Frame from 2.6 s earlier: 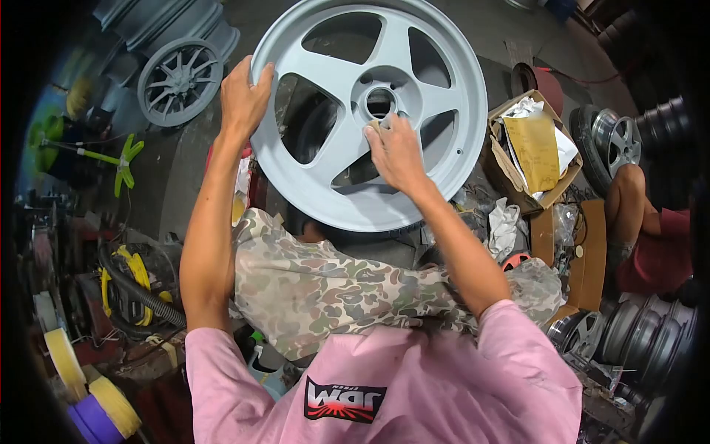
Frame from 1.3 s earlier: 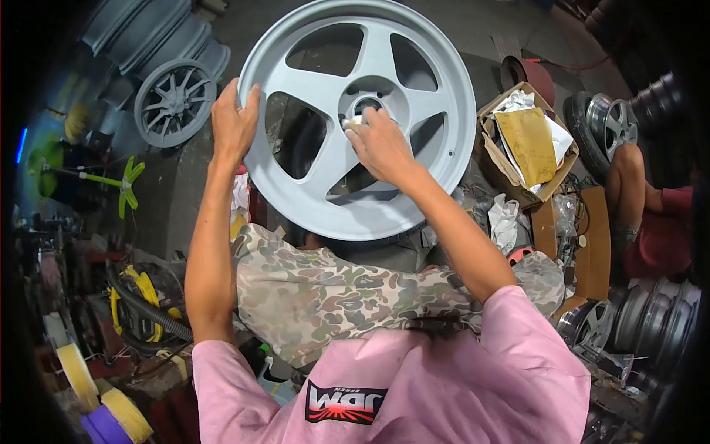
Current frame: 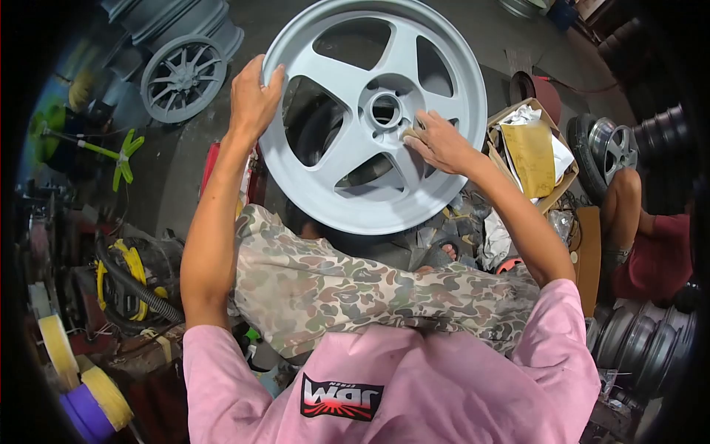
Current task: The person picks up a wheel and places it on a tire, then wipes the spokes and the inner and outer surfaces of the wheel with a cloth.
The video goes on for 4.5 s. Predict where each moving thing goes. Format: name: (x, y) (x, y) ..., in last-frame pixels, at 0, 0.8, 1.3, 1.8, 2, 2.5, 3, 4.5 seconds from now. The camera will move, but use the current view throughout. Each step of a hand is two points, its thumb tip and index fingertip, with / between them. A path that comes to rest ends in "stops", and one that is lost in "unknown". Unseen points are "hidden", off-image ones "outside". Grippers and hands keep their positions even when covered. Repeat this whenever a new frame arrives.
light grey five-spoke wheel: (375, 113) (390, 130) (397, 142) (400, 142) (396, 145) (391, 149) (398, 148) (367, 113)
small folded tan sanding cloth: (409, 135) (476, 174) (476, 197) (459, 207) (454, 208) (456, 197) hidden (440, 156)
left hand: (281, 65)/(274, 62) (314, 66)/(313, 41) (406, 231)/(410, 214) (434, 200)/(425, 187) (446, 182)/(434, 176) (454, 246)/(460, 238) (358, 251)/(345, 253) (292, 33)/(275, 25)
right hand: (408, 141)/(409, 135) (487, 169)/(475, 173) (488, 189)/(475, 189) (463, 204)/(457, 209) (456, 205)/(451, 211) (461, 196)/(454, 196) (442, 186)/(434, 206) (437, 157)/(433, 145)

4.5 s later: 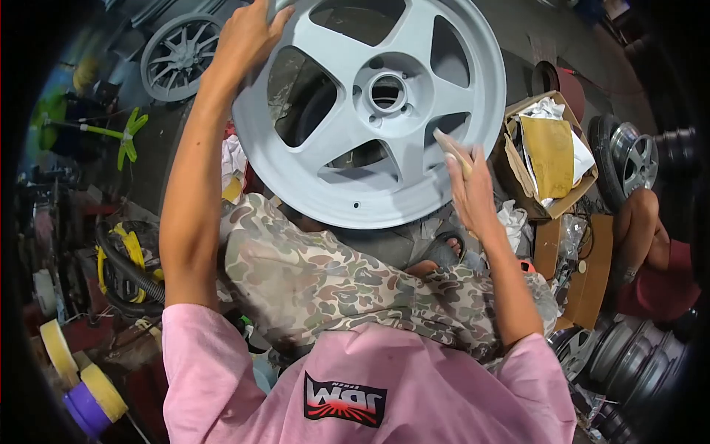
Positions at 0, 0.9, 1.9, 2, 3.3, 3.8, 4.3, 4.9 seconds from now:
small folded tan sanding cloth: (455, 153) (415, 112) (410, 104) (419, 110) (421, 107) (428, 103) (417, 116) (427, 120)
left hand: (288, 8)/(271, 0) (291, 12)/(282, 1) (267, 0)/(276, 18) (269, 1)/(280, 18) (264, 4)/(270, 23) (262, 4)/(268, 23) (267, 7)/(272, 36) (275, 7)/(277, 27)
right hand: (451, 154)/(448, 139) (410, 123)/(422, 121) (408, 118)/(416, 113) (415, 120)/(424, 117) (418, 123)/(421, 116) (437, 92)/(427, 116) (413, 106)/(404, 117) (440, 128)/(439, 128)

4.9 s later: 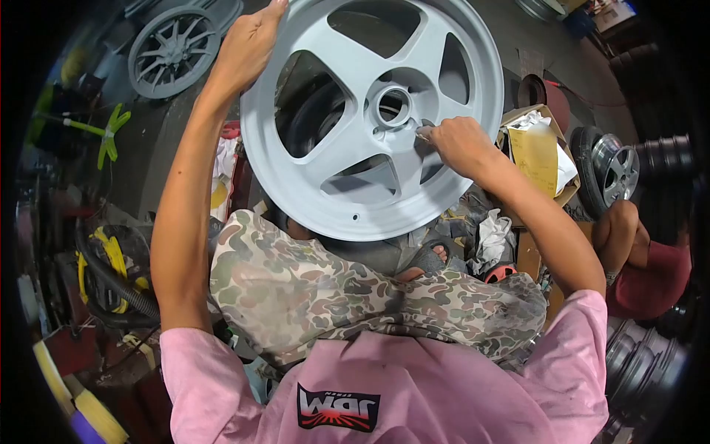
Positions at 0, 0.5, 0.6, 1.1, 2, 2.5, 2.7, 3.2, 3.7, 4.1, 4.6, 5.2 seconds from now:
small folded tan sanding cloth: (425, 132) (419, 130) (418, 127) (428, 132) (411, 146) (399, 143) (429, 146) (412, 147) (388, 155) (400, 139) (402, 134) (438, 145)
left hand: (287, 3)/(283, 25) (287, 1)/(281, 19) outside/(287, 17) outside/(284, 19) (286, 2)/(283, 18) (284, 0)/(284, 15) outside/(281, 19) outside/(275, 15) outside/(269, 17) outside/(275, 18) outside/(278, 21) (272, 7)/(262, 21)
right hand: (438, 140)/(437, 140) (429, 139)/(428, 136) (425, 138)/(428, 136) (428, 142)/(426, 133) (405, 160)/(408, 149) (391, 151)/(398, 154) (425, 156)/(418, 142) (404, 152)/(411, 151) (380, 173)/(378, 145) (403, 152)/(408, 154) (391, 134)/(397, 142) (454, 135)/(435, 145)

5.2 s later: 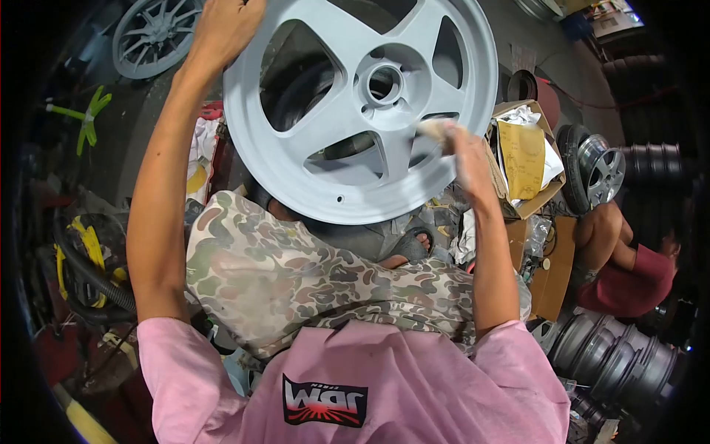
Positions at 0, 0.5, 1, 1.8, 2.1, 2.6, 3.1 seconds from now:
light grey five-spoke wheel: (367, 88) (386, 91) (391, 106) (381, 103) stops
small folded tan sanding cloth: (434, 131) (429, 155) (391, 182) (429, 126) (403, 132) (427, 118) (422, 119)
left hand: outside (280, 86)/(268, 92) outside outside stops
right hand: (451, 122)/(429, 130) (422, 153)/(410, 162) (396, 183)/(384, 186) (423, 135)/(425, 127) (402, 142)/(405, 136) (417, 134)/(421, 125) (411, 136)/(418, 136)

